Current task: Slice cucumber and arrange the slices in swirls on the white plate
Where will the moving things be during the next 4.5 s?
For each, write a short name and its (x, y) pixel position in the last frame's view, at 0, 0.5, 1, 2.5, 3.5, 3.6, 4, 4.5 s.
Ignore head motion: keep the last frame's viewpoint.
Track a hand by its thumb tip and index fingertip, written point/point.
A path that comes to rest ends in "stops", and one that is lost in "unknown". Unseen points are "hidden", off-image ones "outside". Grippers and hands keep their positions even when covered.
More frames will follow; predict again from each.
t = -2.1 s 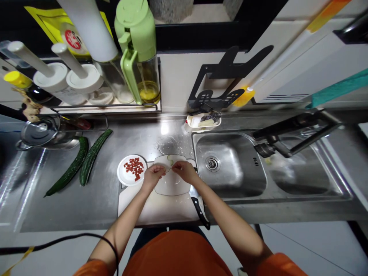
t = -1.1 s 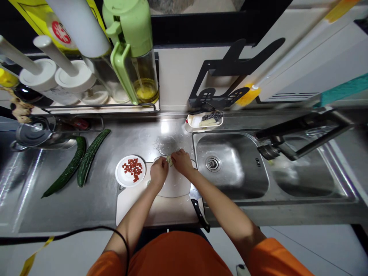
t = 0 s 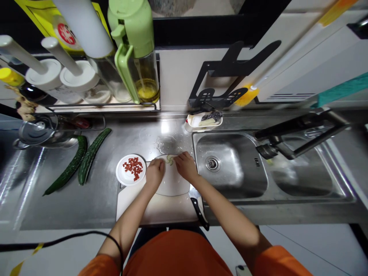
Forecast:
thin cucumber slice: hidden hidden hidden (146, 187) (163, 192) (167, 191) (174, 186) (181, 175)
left hand: (162, 163)/(164, 161) (145, 186)/(147, 181) (147, 186)/(148, 180) (143, 191)/(143, 193) (164, 191)/(165, 187) (166, 191)/(167, 185) (171, 186)/(170, 183) (177, 177)/(179, 177)
right hand: (177, 161)/(174, 161) (175, 186)/(171, 186) (173, 193)/(169, 194) (162, 192)/(159, 192) (168, 193)/(166, 193) (172, 192)/(170, 192) (180, 185)/(177, 186) (186, 172)/(185, 174)

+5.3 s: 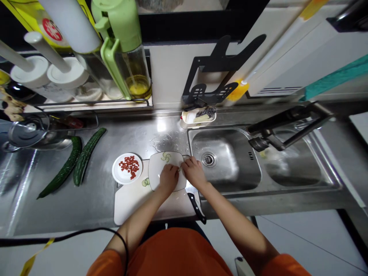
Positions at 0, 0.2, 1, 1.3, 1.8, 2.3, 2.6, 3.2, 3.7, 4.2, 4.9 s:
thin cucumber slice: hidden hidden hidden hidden hidden hidden (146, 183) (157, 188) (166, 188) (171, 181) (180, 169)
left hand: (176, 171)/(178, 169) (176, 171)/(179, 170) (177, 173)/(179, 173) (177, 173)/(179, 173) (144, 186)/(143, 179) (142, 187)/(143, 182) (142, 188)/(144, 188) (156, 189)/(156, 186) (164, 184)/(167, 187) (169, 181)/(168, 178) (177, 167)/(178, 168)
right hand: (183, 167)/(183, 168) (184, 172)/(182, 168) (187, 178)/(183, 167) (186, 177)/(183, 167) (178, 183)/(175, 175) (172, 191)/(169, 183) (168, 191)/(165, 186) (161, 188)/(157, 188) (167, 189)/(165, 190) (176, 186)/(173, 185) (184, 174)/(181, 174)

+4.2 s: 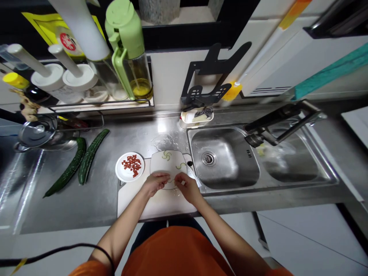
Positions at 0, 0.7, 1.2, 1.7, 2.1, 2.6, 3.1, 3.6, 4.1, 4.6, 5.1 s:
thin cucumber slice: (173, 178) (181, 167) stops
thin cucumber slice: hidden hidden hidden hidden hidden hidden hidden hidden (149, 179) (149, 180) (159, 184)
left hand: (170, 177)/(169, 175) (178, 164)/(179, 165) (178, 162)/(179, 163) (180, 162)/(180, 163) (179, 161)/(180, 162) (169, 168)/(170, 167) (145, 185)/(145, 179) (148, 182)/(149, 176) (149, 182)/(150, 175) (148, 182)/(149, 181) (157, 186)/(157, 184)
right hand: (177, 182)/(175, 181) (185, 171)/(182, 171) (184, 169)/(183, 170) (185, 169)/(183, 170) (185, 170)/(184, 171) (182, 174)/(179, 173) (170, 188)/(168, 188) (169, 191)/(168, 191) (169, 191)/(168, 191) (169, 191)/(168, 192) (163, 185)/(160, 183)

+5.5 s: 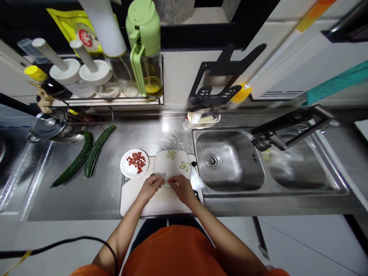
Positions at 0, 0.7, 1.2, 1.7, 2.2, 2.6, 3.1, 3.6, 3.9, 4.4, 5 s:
left hand: (164, 178)/(164, 182) (171, 178)/(170, 176) (171, 179)/(173, 180) (170, 178)/(172, 178) (170, 179)/(171, 180) (171, 181)/(173, 183) (168, 181)/(171, 180) (151, 180)/(152, 175) (151, 179)/(153, 175) (150, 179)/(152, 180) (150, 179)/(152, 176)
right hand: (170, 182)/(168, 182) (176, 182)/(173, 180) (178, 183)/(174, 183) (175, 183)/(173, 183) (176, 189)/(172, 184) stops

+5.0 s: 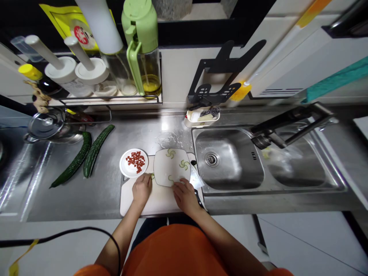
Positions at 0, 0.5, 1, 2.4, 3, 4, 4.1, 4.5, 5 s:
thin cucumber slice: (152, 176) (152, 176) (162, 182) (170, 179) stops
left hand: (150, 179)/(152, 175) (149, 178)/(151, 176) (156, 185)/(157, 184) (167, 181)/(168, 181) (167, 181)/(170, 182) (160, 179)/(162, 180) (154, 179)/(155, 179) (150, 179)/(150, 175) (149, 179)/(150, 179)
right hand: (176, 191)/(171, 187) (177, 191)/(171, 188) (167, 185)/(164, 180) (176, 177)/(173, 178) (175, 177)/(173, 179) (176, 178)/(174, 179) (177, 178)/(175, 180) (176, 181)/(174, 182) (176, 183)/(174, 184)

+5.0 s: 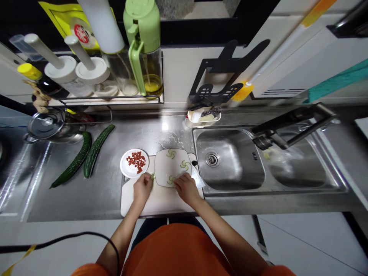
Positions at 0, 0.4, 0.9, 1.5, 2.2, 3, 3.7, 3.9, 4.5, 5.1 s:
thin cucumber slice: (152, 177) (156, 179) (164, 182) (165, 180) (159, 169) stops
left hand: (150, 179)/(150, 179) (156, 182)/(155, 181) (162, 179)/(164, 180) (164, 179)/(164, 176) (155, 171)/(157, 172) (155, 169)/(157, 168) (156, 170)/(158, 169) (156, 170)/(158, 169) (156, 171)/(157, 168) (154, 173)/(155, 169)
right hand: (177, 183)/(175, 185) (169, 182)/(166, 179) (168, 181)/(166, 182) (170, 181)/(168, 182) (164, 166)/(163, 168) (163, 166)/(162, 167) (164, 174)/(159, 167) (164, 175)/(159, 167) stops

